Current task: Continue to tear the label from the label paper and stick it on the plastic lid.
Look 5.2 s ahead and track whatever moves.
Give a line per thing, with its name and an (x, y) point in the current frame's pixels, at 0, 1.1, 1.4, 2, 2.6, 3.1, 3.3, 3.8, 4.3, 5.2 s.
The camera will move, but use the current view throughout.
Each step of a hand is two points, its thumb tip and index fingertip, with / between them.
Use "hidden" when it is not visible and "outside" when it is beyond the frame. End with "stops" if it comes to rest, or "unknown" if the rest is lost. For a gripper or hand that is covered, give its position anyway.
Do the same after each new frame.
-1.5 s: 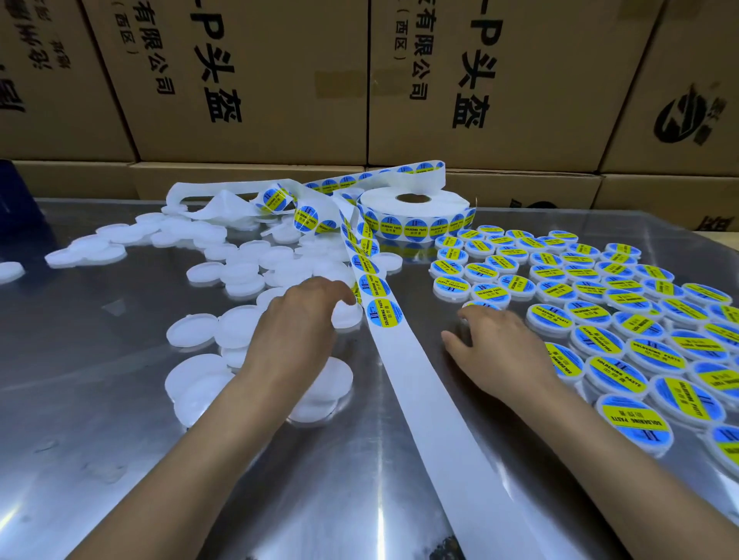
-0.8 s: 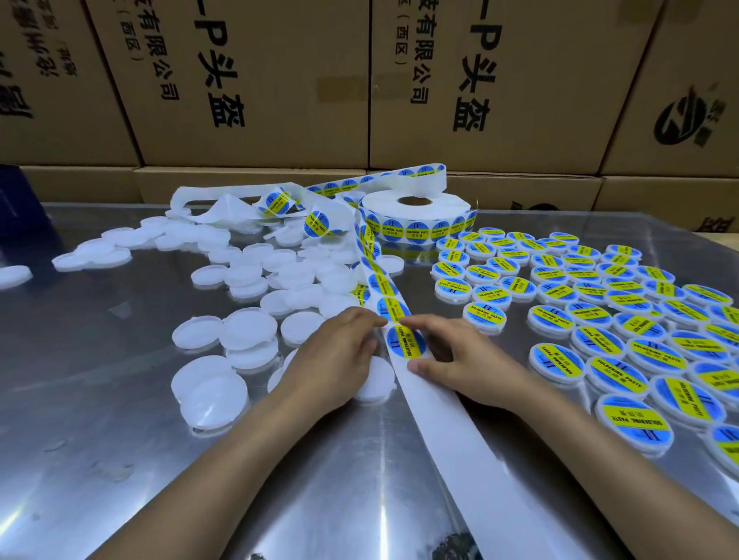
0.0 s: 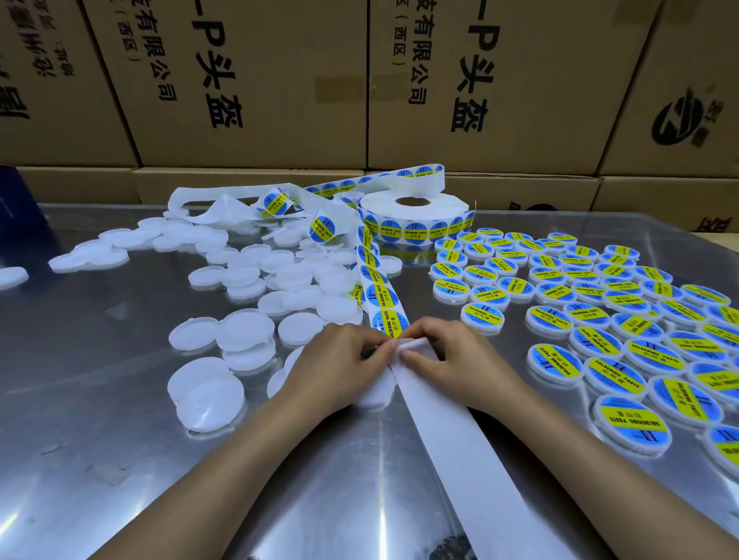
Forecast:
white plastic lid: (376, 389) (376, 389) (369, 383) (383, 326) (398, 330) (400, 324) (397, 320) (414, 329) (432, 329) (452, 337)
round blue and yellow label: hidden (415, 329) (415, 312) (405, 324) (403, 328) (401, 323) (398, 319) (415, 328) (433, 329) (452, 335)
left hand: (392, 338)/(397, 351) (392, 310)/(388, 308) (400, 402)/(376, 352) (400, 355)/(389, 300) (421, 360)/(400, 304) (428, 348)/(396, 301) (428, 345)/(394, 299) (443, 357)/(407, 304) (437, 338)/(442, 296) (415, 373)/(393, 358)
right hand: (400, 350)/(397, 342) (411, 313)/(401, 324) (434, 299)/(415, 307) (422, 310)/(405, 314) (416, 314)/(413, 319) (406, 307)/(415, 312) (404, 306)/(425, 259) (408, 290)/(386, 332) (441, 278)/(402, 298) (456, 318)/(469, 329)

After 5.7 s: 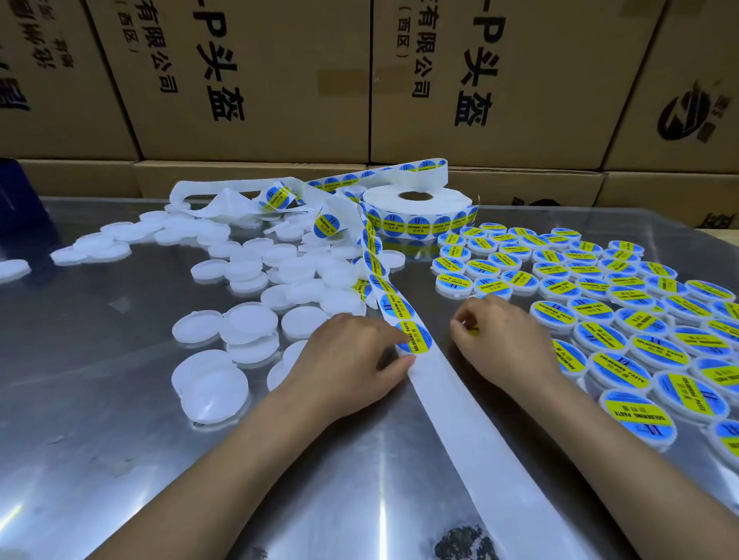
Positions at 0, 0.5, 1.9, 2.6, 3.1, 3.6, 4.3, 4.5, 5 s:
label backing strip: (425, 364) (426, 370) (421, 342) (431, 359) stops
white plastic lid: (471, 330) (501, 327) stops
white plastic lid: (342, 304) (347, 309) hidden hidden hidden (364, 289) (406, 305) stops
round blue and yellow label: (471, 330) (501, 325) stops
round blue and yellow label: (412, 337) (416, 342) (396, 278) (415, 314) (414, 310) (419, 298) (409, 304) stops
left hand: (410, 346)/(399, 338) (363, 327)/(353, 309) (379, 279)/(384, 281) (398, 320)/(384, 286) (370, 333)/(360, 334) (361, 293)/(359, 297) (385, 300)/(394, 298) (388, 299)/(397, 297) (391, 301)/(396, 301)
right hand: (458, 317)/(458, 320) (405, 360)/(404, 317) (403, 357)/(416, 283) (415, 299)/(410, 311) (428, 301)/(417, 310) (435, 292)/(431, 300) (431, 299)/(428, 308) (429, 298)/(427, 306) (420, 295)/(427, 300)

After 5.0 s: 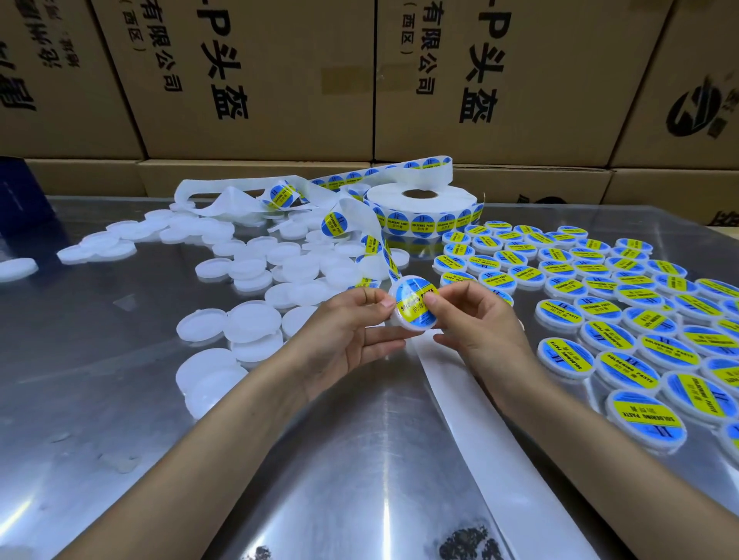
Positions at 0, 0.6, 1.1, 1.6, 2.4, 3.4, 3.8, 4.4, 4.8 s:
label backing strip: (439, 365) (439, 365) (439, 365) (439, 365) (439, 365) (439, 365) (426, 357) (424, 376) (423, 376)
white plastic lid: (413, 304) (440, 307) (427, 323) (428, 322) (439, 304) (500, 300) (505, 307) stops
white plastic lid: hidden hidden hidden hidden (372, 330) (388, 356) (376, 372) stops
round blue and yellow label: (416, 303) (441, 306) (427, 323) (428, 321) (439, 303) (500, 298) (505, 304) stops
round blue and yellow label: (409, 303) (409, 303) (409, 303) (409, 303) (409, 303) (409, 303) (413, 323) (417, 342) (414, 344)
left hand: (395, 300)/(400, 300) (412, 298)/(429, 299) (426, 304)/(429, 307) (434, 345)/(441, 307) (394, 332)/(389, 321) (395, 308)/(381, 328) (415, 338)/(411, 309) (424, 363)/(412, 316) (421, 345)/(414, 336)
right hand: (424, 294)/(432, 299) (423, 278)/(418, 300) (438, 276)/(408, 325) (415, 291)/(412, 334) (453, 288)/(458, 317) (464, 319)/(475, 300) (431, 326)/(413, 301) (414, 357)/(406, 311) (416, 347)/(408, 333)

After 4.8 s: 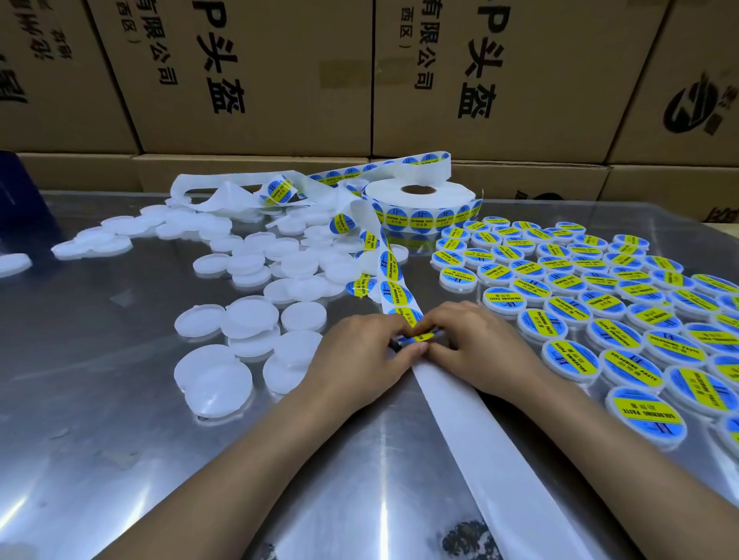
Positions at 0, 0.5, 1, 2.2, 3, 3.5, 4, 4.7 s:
label backing strip: (427, 369) (426, 337) (447, 376) stops
white plastic lid: (380, 366) (380, 366) (380, 366) (392, 320) (412, 316) (414, 312) (427, 316) (443, 312)
round blue and yellow label: (416, 338) (397, 286) (424, 294) (411, 309) (416, 312) (415, 310) (427, 315) (444, 312)
left hand: (422, 339)/(415, 331) (391, 283)/(393, 296) (410, 290)/(408, 293) (410, 341)/(401, 282) (435, 341)/(414, 267) (439, 337)/(415, 260) (451, 345)/(425, 268) (442, 330)/(451, 295)
right hand: (417, 342)/(409, 328) (416, 343)/(430, 280) (430, 276)/(420, 325) (425, 302)/(422, 306) (421, 300)/(436, 313) (412, 300)/(425, 307) (408, 309)/(407, 290) (448, 274)/(411, 296)

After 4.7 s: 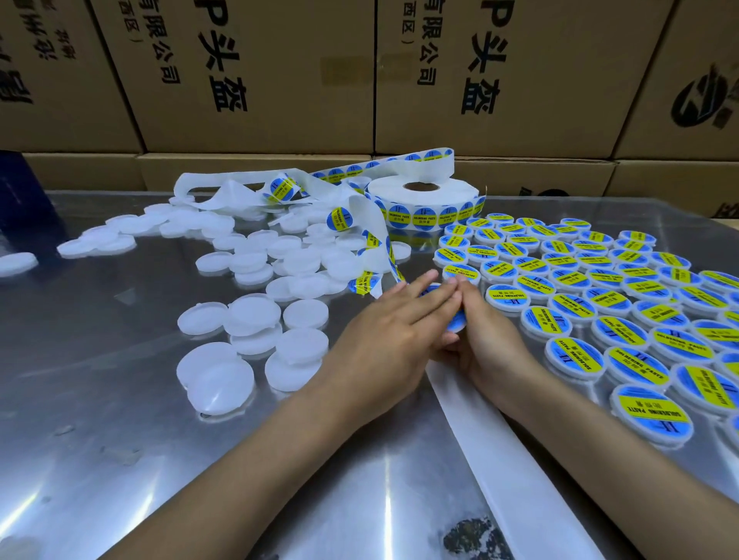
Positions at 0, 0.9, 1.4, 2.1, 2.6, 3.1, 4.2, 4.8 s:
label backing strip: (448, 381) (448, 381) (448, 381) (448, 381) (427, 358) (429, 362) stops
white plastic lid: (445, 309) (459, 318) (458, 321) (505, 298) stops
white plastic lid: (303, 345) hidden hidden (386, 342) hidden hidden (367, 353) (367, 353)
round blue and yellow label: (446, 309) (459, 317) (466, 317) (505, 296) stops
round blue and yellow label: hidden hidden hidden (411, 292) (406, 326) (418, 333) (426, 313) (432, 299)
left hand: (444, 328)/(453, 292) (366, 332)/(326, 297) (334, 326)/(321, 307) (402, 336)/(383, 269) (417, 339)/(406, 306) (424, 340)/(416, 321) (410, 283)/(408, 281) (413, 314)/(397, 290)
right hand: (450, 272)/(413, 293) (469, 279)/(477, 319) (453, 304)/(446, 312) (431, 316)/(426, 290) (417, 337)/(414, 330) (414, 339)/(409, 314) (419, 283)/(388, 306) (440, 291)/(422, 293)

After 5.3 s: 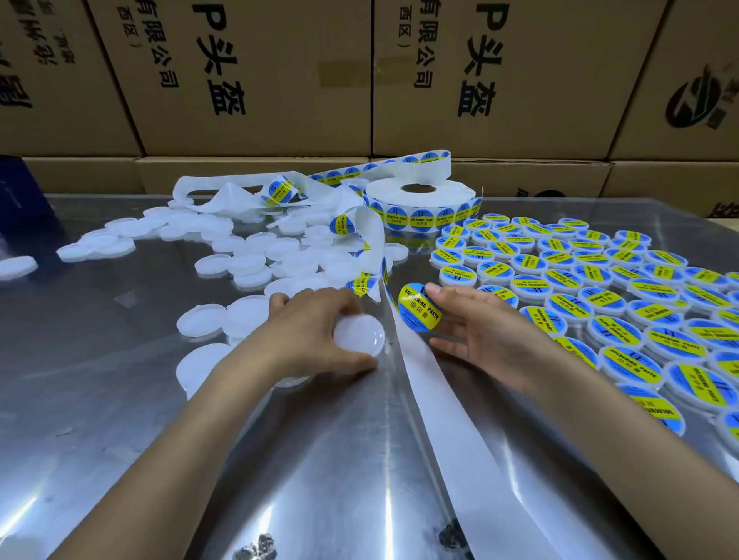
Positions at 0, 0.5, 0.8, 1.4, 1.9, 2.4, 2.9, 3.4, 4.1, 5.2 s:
label backing strip: (418, 358) (418, 358) (418, 358) (418, 358) (418, 358) (418, 358) (418, 358) (418, 358) (406, 348) (430, 373)
white plastic lid: (359, 336) (401, 308) (407, 310) (405, 303) (405, 302) (419, 306) (434, 310) (430, 299) (442, 334) (463, 303)
round blue and yellow label: (420, 307) (408, 305) (409, 308) (406, 301) (407, 300) (421, 305) (435, 310) (430, 298) (443, 332) (463, 302)
left hand: (379, 351)/(364, 308) (426, 333)/(405, 276) (435, 340)/(410, 279) (438, 328)/(407, 280) (436, 327)/(403, 275) (446, 326)/(416, 270) (443, 327)/(443, 269) (426, 319)/(428, 310) (418, 359)/(393, 320) (432, 348)/(419, 333)
right hand: (429, 291)/(421, 300) (423, 294)/(419, 305) (418, 299)/(422, 312) (408, 292)/(423, 301) (404, 293)/(416, 295) (401, 289)/(386, 309) (440, 266)/(403, 287) (451, 274)/(420, 303) (432, 307)/(431, 306) (417, 358)/(403, 308)

